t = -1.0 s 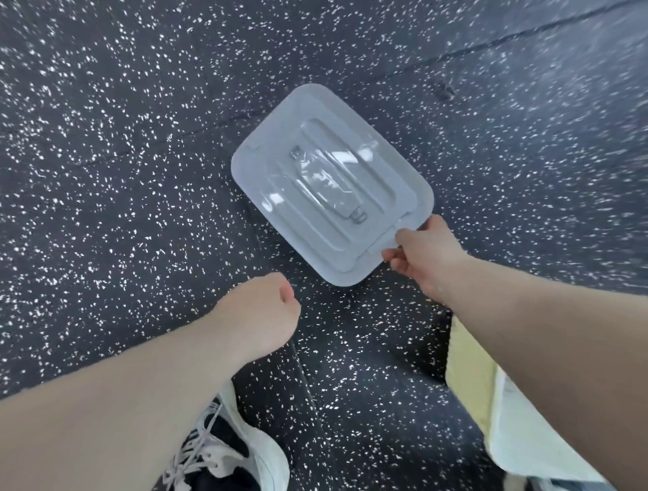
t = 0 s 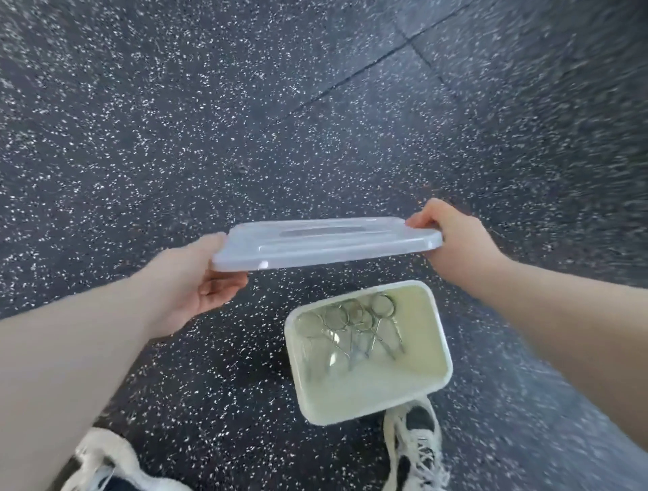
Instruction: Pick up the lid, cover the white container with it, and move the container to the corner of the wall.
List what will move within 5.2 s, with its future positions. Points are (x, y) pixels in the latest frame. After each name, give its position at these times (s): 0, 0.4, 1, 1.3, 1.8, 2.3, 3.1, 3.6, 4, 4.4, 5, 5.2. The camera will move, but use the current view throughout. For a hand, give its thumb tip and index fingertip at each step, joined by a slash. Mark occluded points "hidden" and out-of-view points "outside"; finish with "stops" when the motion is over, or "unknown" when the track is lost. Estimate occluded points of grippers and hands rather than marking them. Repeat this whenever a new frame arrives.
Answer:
translucent white lid with grey handle: (326, 243) (369, 254) (375, 337) (372, 344) (369, 349) (368, 350) (403, 286) (567, 172) outside outside outside outside
left hand: (225, 235)/(238, 257) (292, 279)/(300, 272) (297, 356)/(298, 366) (307, 366)/(297, 364) (316, 381)/(299, 376) (306, 371)/(283, 369) (345, 286)/(321, 285) (512, 142)/(501, 142) (634, 41)/(605, 41) outside outside outside
right hand: (429, 240)/(411, 233) (465, 261)/(458, 237) (448, 306)/(454, 318) (442, 313)/(449, 324) (426, 319)/(439, 322) (425, 316)/(437, 320) (468, 273)/(476, 271) (633, 180)/(635, 187) outside outside outside outside

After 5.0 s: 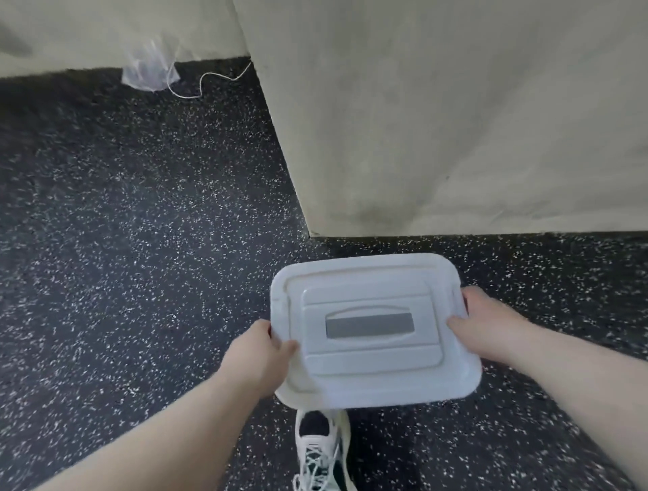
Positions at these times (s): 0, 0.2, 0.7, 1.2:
translucent white lid with grey handle: (373, 330) (374, 302) (377, 261) (374, 257)
left hand: (291, 335)/(276, 336) (304, 301)/(293, 304) (322, 262)/(313, 266) (323, 257)/(314, 261)
right hand: (445, 315)/(450, 307) (436, 295)/(438, 295) (430, 256)/(437, 253) (427, 254)/(438, 253)

